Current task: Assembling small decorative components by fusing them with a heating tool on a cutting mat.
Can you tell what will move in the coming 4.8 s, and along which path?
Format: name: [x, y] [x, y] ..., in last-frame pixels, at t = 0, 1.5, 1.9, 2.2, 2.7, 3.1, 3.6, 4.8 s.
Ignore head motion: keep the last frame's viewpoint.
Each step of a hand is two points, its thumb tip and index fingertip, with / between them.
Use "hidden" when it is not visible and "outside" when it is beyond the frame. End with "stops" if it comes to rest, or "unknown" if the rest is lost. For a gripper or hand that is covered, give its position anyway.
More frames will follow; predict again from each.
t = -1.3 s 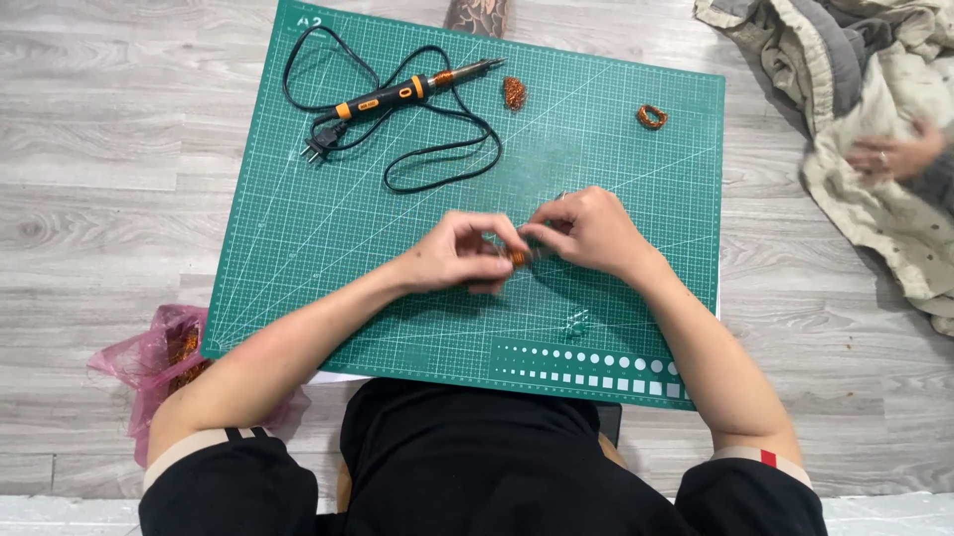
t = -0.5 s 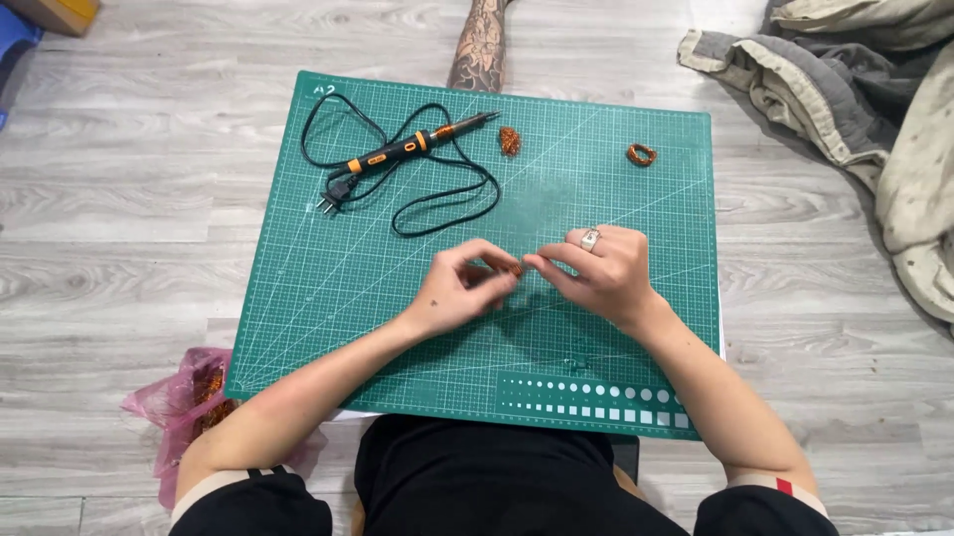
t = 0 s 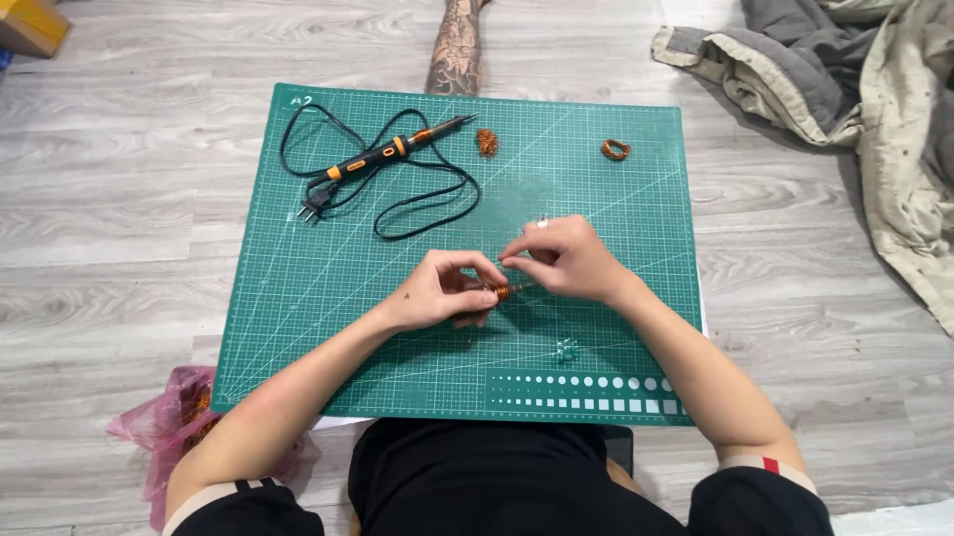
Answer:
brown-handled tool wound with copper wire: [489, 293] [469, 247] [494, 303] [472, 249] [488, 276] [492, 286] [466, 246] [483, 257]
left hand: [493, 295]/[502, 283] [468, 247]/[468, 236] [495, 309]/[504, 265] [473, 251]/[476, 236] [497, 284]/[501, 272] [494, 294]/[505, 271] [470, 249]/[469, 237] [488, 276]/[489, 243]
right hand: [506, 261]/[504, 261] [509, 256]/[505, 260] [504, 263]/[510, 266] [506, 261]/[504, 267] [502, 265]/[507, 271] [512, 244]/[505, 249] [510, 258]/[505, 263] [524, 255]/[516, 258]

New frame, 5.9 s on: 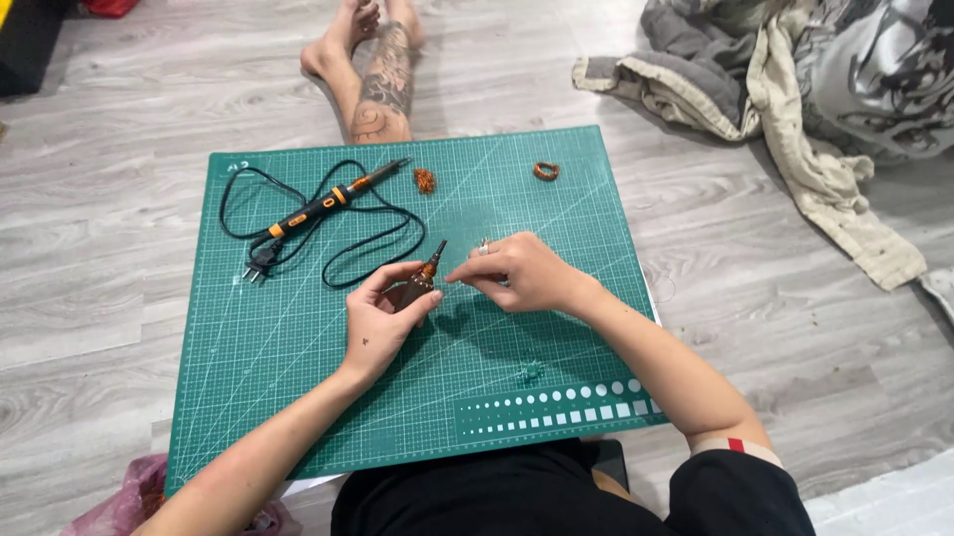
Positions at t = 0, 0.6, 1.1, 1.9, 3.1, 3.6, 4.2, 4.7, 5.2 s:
brown-handled tool wound with copper wire: [420, 281] [459, 315] [435, 300] [453, 317] [459, 335] [459, 329] [433, 293] [435, 292] [454, 320]
left hand: [439, 298]/[421, 264] [470, 332]/[467, 302] [451, 305]/[447, 277] [464, 333]/[453, 267] [472, 347]/[477, 323] [473, 348]/[482, 306] [451, 303]/[444, 274] [453, 305]/[445, 273] [470, 338]/[468, 291]
right hand: [465, 275]/[457, 283] [466, 270]/[470, 270] [454, 274]/[461, 278] [461, 276]/[473, 273] [476, 256]/[459, 268] [475, 272]/[463, 278] [468, 263]/[450, 260] [476, 275]/[465, 281] [458, 282]/[469, 285]

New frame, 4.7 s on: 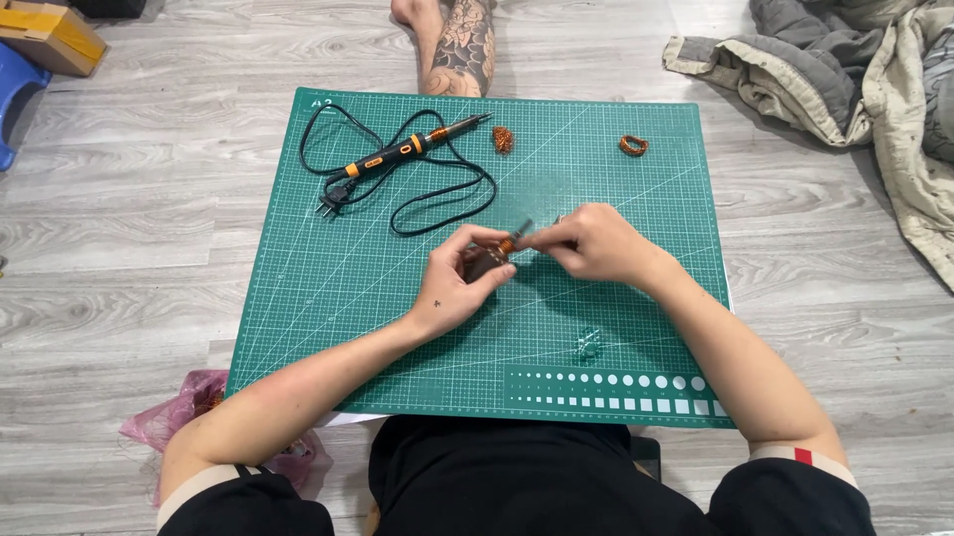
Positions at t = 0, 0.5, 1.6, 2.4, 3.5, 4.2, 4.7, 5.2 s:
brown-handled tool wound with copper wire: [495, 255] [511, 286] [514, 298] [501, 285] [506, 274] [504, 269] [502, 266] [515, 287]
left hand: [511, 271]/[508, 236] [525, 307]/[531, 258] [527, 313]/[535, 287] [524, 294]/[526, 270] [519, 291]/[524, 258] [520, 286]/[519, 255] [515, 277]/[519, 244] [530, 307]/[529, 268]
right hand: [540, 243]/[527, 247] [525, 245]/[535, 251] [540, 232]/[521, 246] [526, 263]/[513, 269] [540, 252]/[532, 256] [516, 267]/[522, 268] [539, 256]/[530, 258] [532, 247]/[533, 250]

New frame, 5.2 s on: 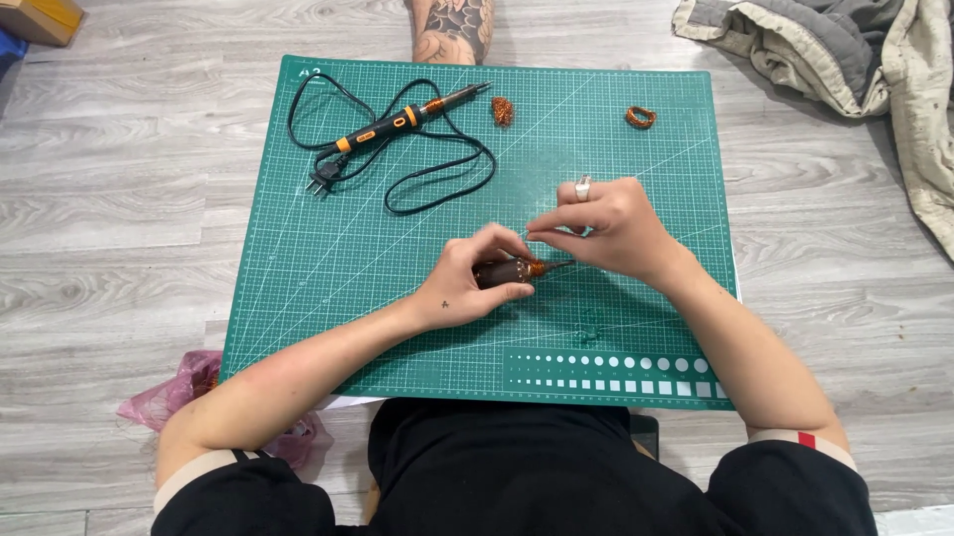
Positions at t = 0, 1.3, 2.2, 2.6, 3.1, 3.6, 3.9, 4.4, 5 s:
brown-handled tool wound with copper wire: [517, 270] [515, 271] [503, 240] [504, 245] [515, 269] [499, 240] [496, 233] [500, 237] [512, 260]
left hand: [532, 290]/[531, 250] [530, 288]/[536, 259] [516, 253]/[511, 222] [518, 260]/[513, 227] [528, 291]/[522, 225] [514, 253]/[508, 223] [512, 243]/[506, 215] [514, 252]/[508, 217] [526, 281]/[523, 222]

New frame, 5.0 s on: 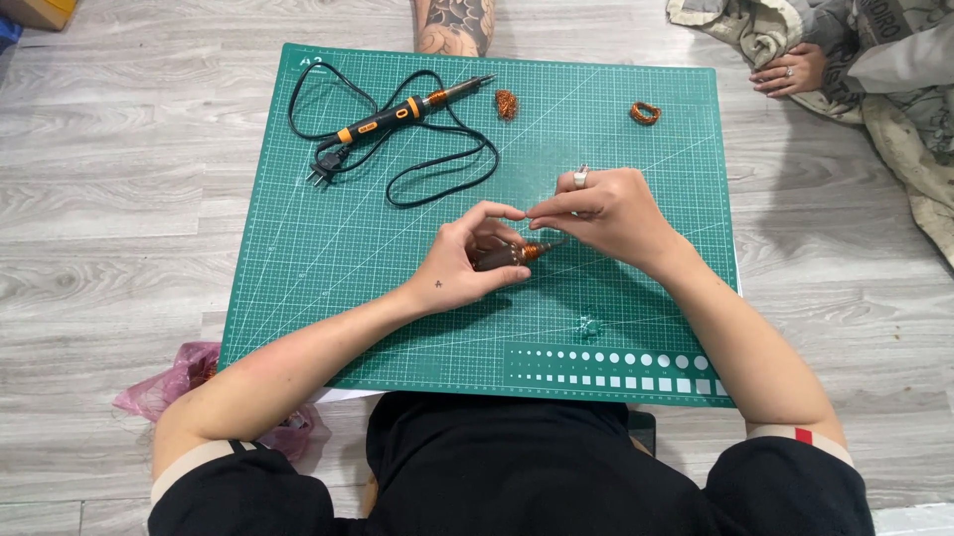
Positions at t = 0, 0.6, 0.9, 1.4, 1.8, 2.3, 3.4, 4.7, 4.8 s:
brown-handled tool wound with copper wire: [513, 255] [516, 264] [511, 254] [500, 239] [495, 226] [515, 267] [514, 262] [507, 245] [505, 243]
left hand: [526, 275]/[524, 215] [529, 283]/[530, 231] [528, 266]/[531, 239] [519, 246]/[520, 219] [510, 234]/[508, 205] [528, 285]/[528, 221] [525, 281]/[522, 216] [526, 256]/[524, 228] [524, 254]/[522, 226]

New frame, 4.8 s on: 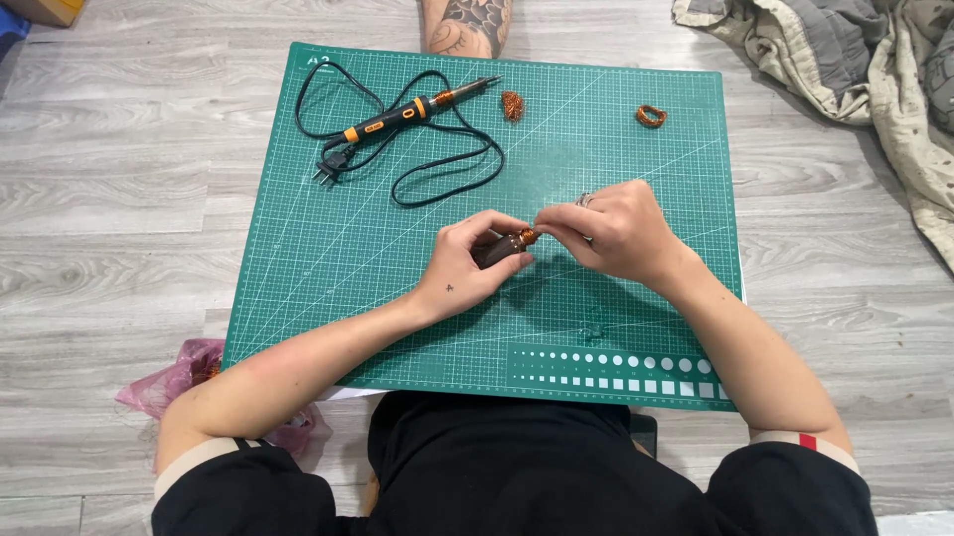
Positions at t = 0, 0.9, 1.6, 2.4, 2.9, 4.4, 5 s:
brown-handled tool wound with copper wire: [511, 244] [519, 260] [501, 222] [503, 225] [505, 227] [513, 262] [520, 282]
left hand: [529, 256]/[528, 228] [534, 271]/[535, 244] [513, 232]/[512, 206] [510, 221]/[514, 213] [511, 224]/[517, 217] [528, 262]/[532, 252] [531, 295]/[530, 242]
right hand: [546, 213]/[541, 218] [553, 210]/[542, 216] [546, 212]/[540, 215] [539, 234]/[534, 239] [539, 246]/[541, 253] [540, 247]/[547, 257] [534, 243]/[543, 242]

